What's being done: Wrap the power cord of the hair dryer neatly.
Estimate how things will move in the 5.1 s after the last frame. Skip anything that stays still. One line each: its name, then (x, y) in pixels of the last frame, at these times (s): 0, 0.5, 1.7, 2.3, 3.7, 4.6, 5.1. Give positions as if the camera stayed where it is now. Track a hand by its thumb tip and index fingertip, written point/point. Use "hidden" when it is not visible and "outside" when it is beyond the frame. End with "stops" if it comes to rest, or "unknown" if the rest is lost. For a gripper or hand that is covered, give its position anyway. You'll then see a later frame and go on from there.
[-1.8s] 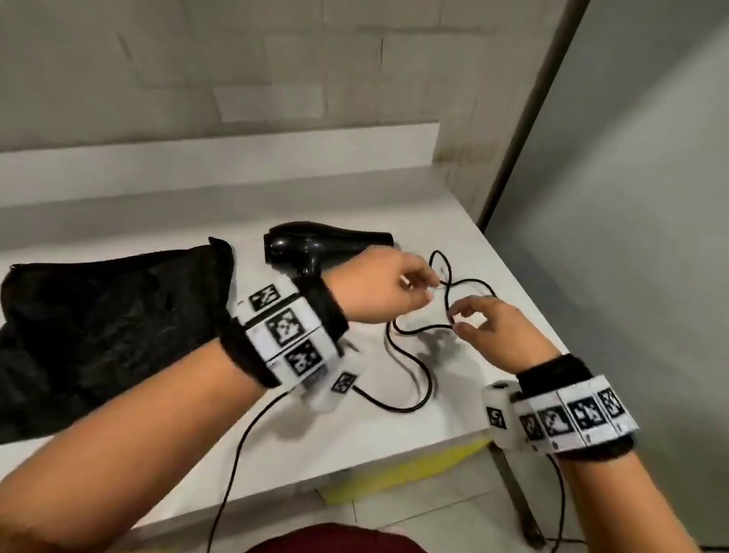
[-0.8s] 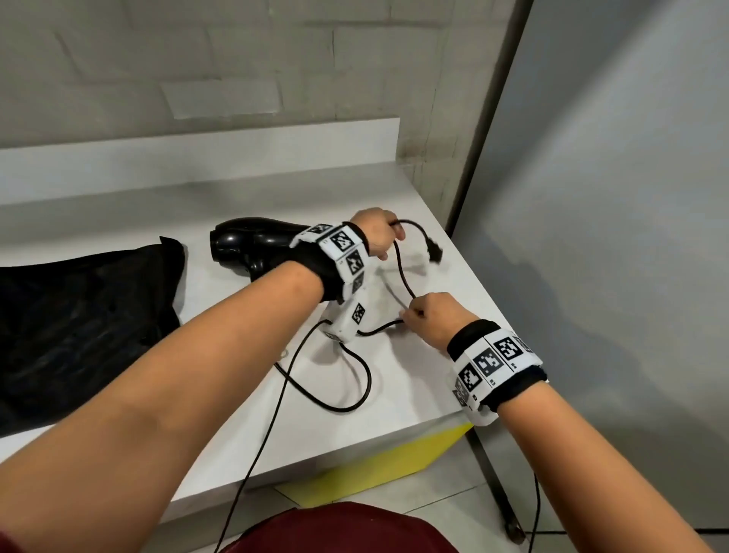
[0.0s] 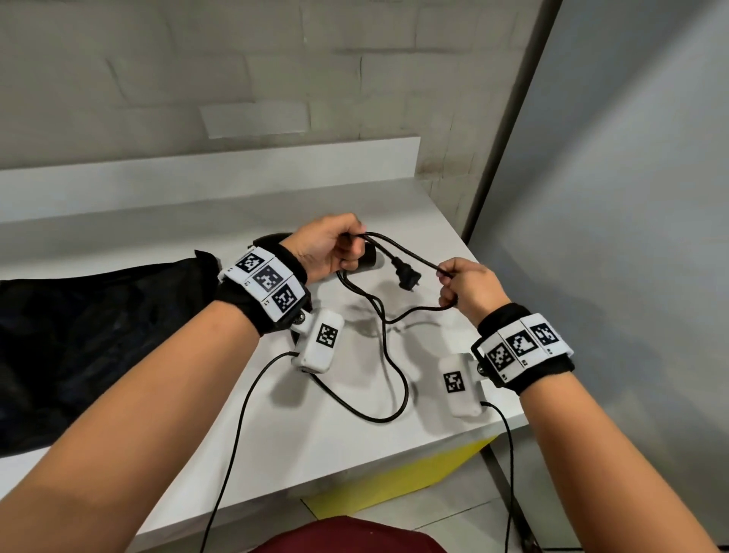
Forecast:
black power cord with plug: (384, 310) (373, 315) (375, 316) (369, 321) (402, 288) (420, 322) (416, 334)
left hand: (359, 230)/(356, 254) (403, 259)/(405, 272) (332, 224)/(349, 236) (279, 237)/(283, 233) (300, 198)/(311, 209) (356, 341)/(365, 328) (358, 370)/(356, 367)
right hand: (457, 290)/(441, 278) (406, 264)/(402, 277) (454, 260)/(439, 267) (443, 288)/(440, 271) (483, 299)/(479, 305) (487, 340)/(485, 332) (465, 350)/(422, 336)

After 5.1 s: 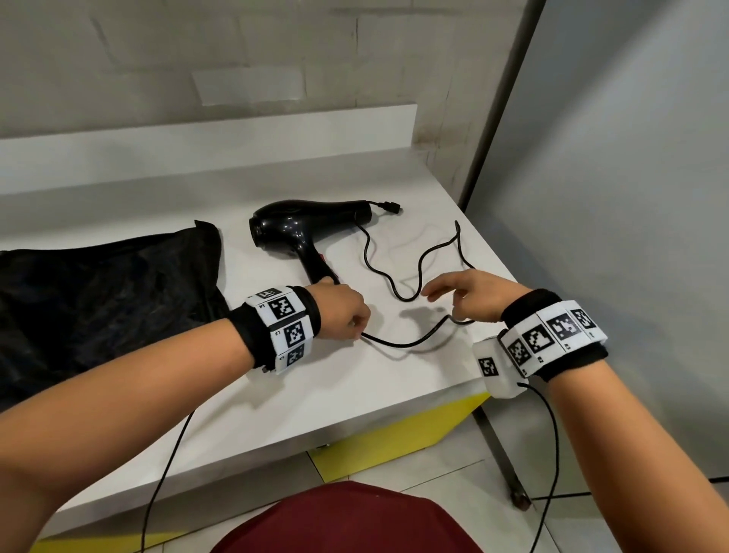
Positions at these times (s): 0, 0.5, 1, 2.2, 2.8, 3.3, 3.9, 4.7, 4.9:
black hair dryer: (301, 223) (301, 223) (284, 215) (320, 231) (330, 231) (331, 230) (331, 238) stops
black power cord with plug: (417, 294) (418, 294) (415, 213) (384, 126) (353, 165) (359, 134) (363, 158) (369, 163) (368, 165)
left hand: (362, 329)/(360, 327) (368, 333)/(365, 327) (375, 198)/(374, 214) (329, 77)/(352, 78) (328, 82)/(348, 84) (358, 86)/(388, 130) (367, 114)/(373, 137) (348, 119)/(369, 126) (346, 118)/(370, 127)
right hand: (464, 307)/(423, 295) (423, 307)/(421, 317) (421, 211)/(425, 165) (395, 166)/(405, 134) (372, 165)/(350, 162) (373, 57)/(356, 64) (385, 112)/(363, 102) (381, 110)/(365, 113) (386, 116)/(368, 123)

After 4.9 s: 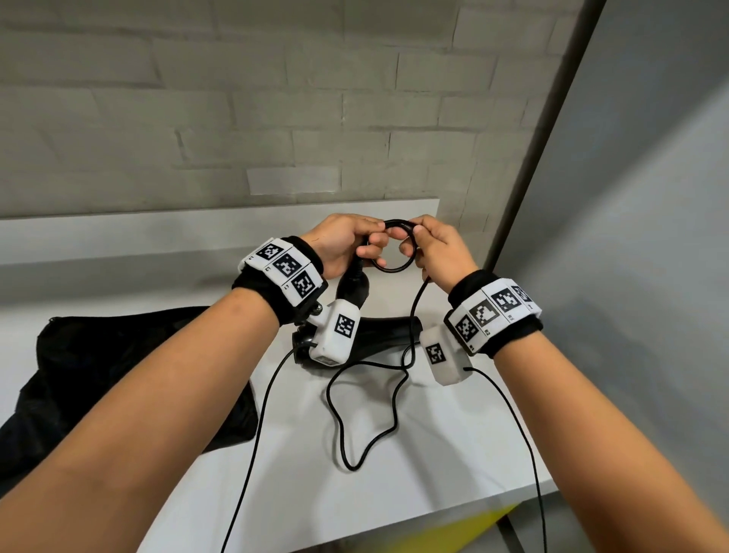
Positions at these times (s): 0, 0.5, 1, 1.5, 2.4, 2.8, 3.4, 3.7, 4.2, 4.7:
black hair dryer: (361, 336) (365, 338) (364, 337) (352, 323) (356, 356) (352, 351) (349, 348) (350, 345) (342, 340) (343, 336)
black power cord with plug: (399, 267) (396, 263) (389, 254) (373, 264) (389, 272) (377, 262) (368, 263) (367, 250) (352, 242) (358, 250)
left hand: (382, 226)/(404, 237) (384, 206)/(391, 228) (381, 202)/(397, 222) (360, 214)/(380, 212) (396, 221)/(402, 271) (377, 217)/(383, 250) (384, 214)/(373, 250) (365, 200)/(373, 232) (337, 208)/(368, 218) (365, 219)/(377, 224)
right hand: (417, 225)/(401, 231) (414, 226)/(403, 240) (404, 249)/(394, 251) (400, 319)/(377, 289) (396, 229)/(386, 235) (400, 231)/(382, 242) (391, 229)/(375, 243) (383, 266)/(376, 249) (373, 321)/(364, 296) (375, 294)/(366, 292)

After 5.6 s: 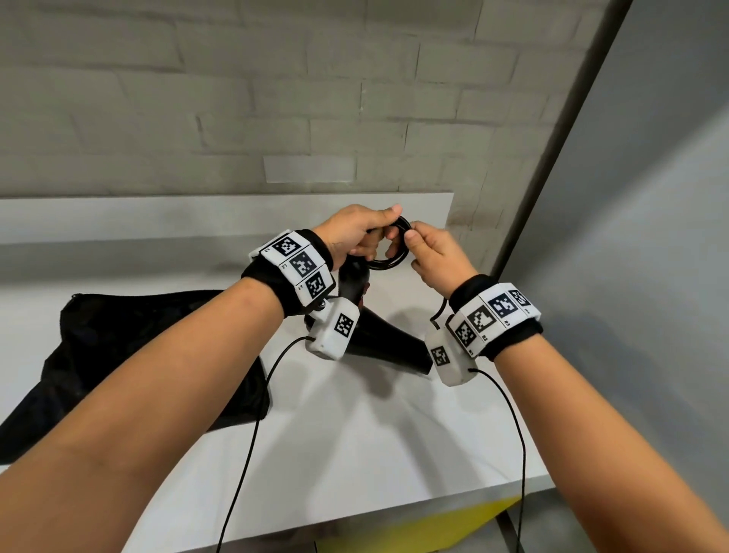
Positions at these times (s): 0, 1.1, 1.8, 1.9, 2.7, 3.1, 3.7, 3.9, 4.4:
black hair dryer: (364, 334) (374, 337) (379, 333) (382, 333) (389, 334) (389, 333) (387, 328) (383, 330) (378, 335)
black power cord with plug: (388, 246) (395, 240) (400, 234) stops
left hand: (399, 205)/(389, 237) (393, 196)/(386, 224) (390, 190)/(386, 212) (393, 190)/(389, 213) (399, 189)/(396, 211) (396, 187)/(397, 210) (395, 190)/(398, 221) stops
right hand: (405, 229)/(390, 237) (414, 223)/(404, 239) (494, 263)/(472, 251) (508, 294)/(481, 281) (470, 334)/(461, 331) (477, 299)/(469, 298) (435, 222)/(420, 222) (414, 236)/(404, 230) (404, 241)/(420, 269)

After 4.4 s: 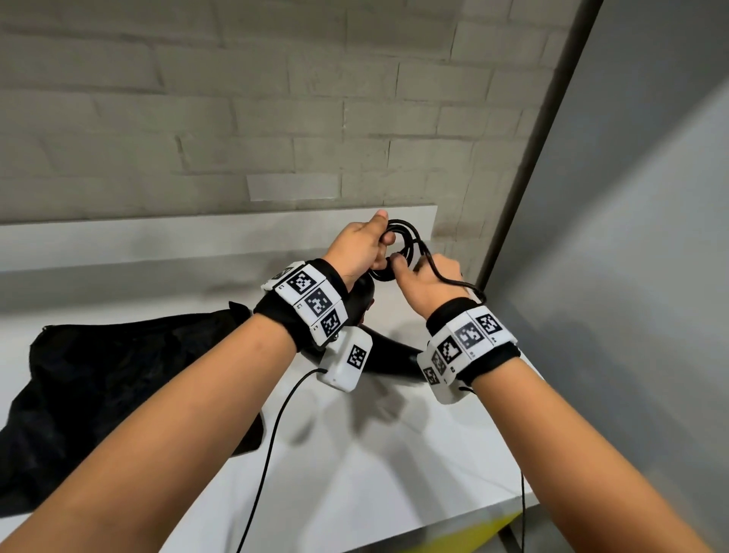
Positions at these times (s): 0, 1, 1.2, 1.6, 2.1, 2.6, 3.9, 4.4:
black hair dryer: (376, 352) (359, 344) (359, 341) (358, 338) (360, 342) (358, 341) stops
black power cord with plug: (396, 249) (368, 236) (368, 232) (368, 229) (370, 240) (368, 237) (366, 244) (367, 245)
left hand: (384, 209)/(385, 238) (345, 195)/(347, 215) (345, 191)/(349, 212) (344, 188)/(349, 213) (355, 193)/(354, 224) (356, 184)/(360, 224) (358, 209)/(368, 234) (360, 210)/(362, 216)
right hand: (396, 255)/(413, 282) (429, 287)/(425, 299) (399, 228)/(374, 234) (364, 262)/(357, 255) (389, 248)/(370, 248) (372, 218)/(372, 211) (369, 230)/(365, 239) (362, 202)/(373, 210)

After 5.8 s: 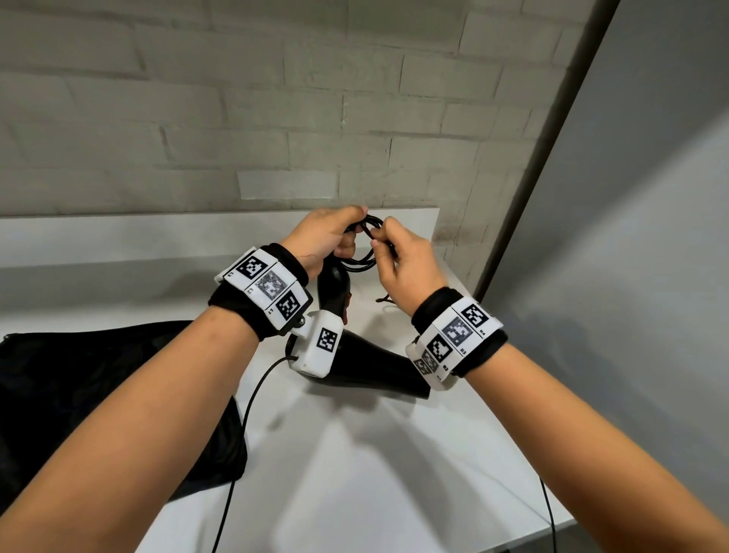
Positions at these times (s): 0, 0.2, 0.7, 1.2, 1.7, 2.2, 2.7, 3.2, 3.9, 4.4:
black hair dryer: (351, 358) (351, 357) (344, 349) (353, 344) (354, 346) (348, 347) (348, 348) (345, 346) (337, 338) (339, 339)
black power cord with plug: (361, 244) (365, 243) (357, 238) (365, 237) (367, 242) (366, 229) (364, 231) (356, 227) (337, 226) (336, 225)
left hand: (364, 208)/(356, 224) (363, 211)/(360, 228) (349, 203)/(348, 223) (358, 205)/(358, 222) (364, 204)/(365, 221) (353, 200)/(356, 220) (348, 198)/(353, 219) (340, 195)/(345, 214) (314, 186)/(320, 204) (316, 183)/(322, 205)
right hand: (376, 239)/(377, 248) (375, 253)/(377, 257) (421, 294)/(415, 289) (427, 319)/(409, 304) (435, 295)/(424, 297) (429, 215)/(440, 206) (471, 187)/(485, 178) (397, 239)/(397, 239) (478, 312)/(470, 299) (442, 278)/(429, 290)

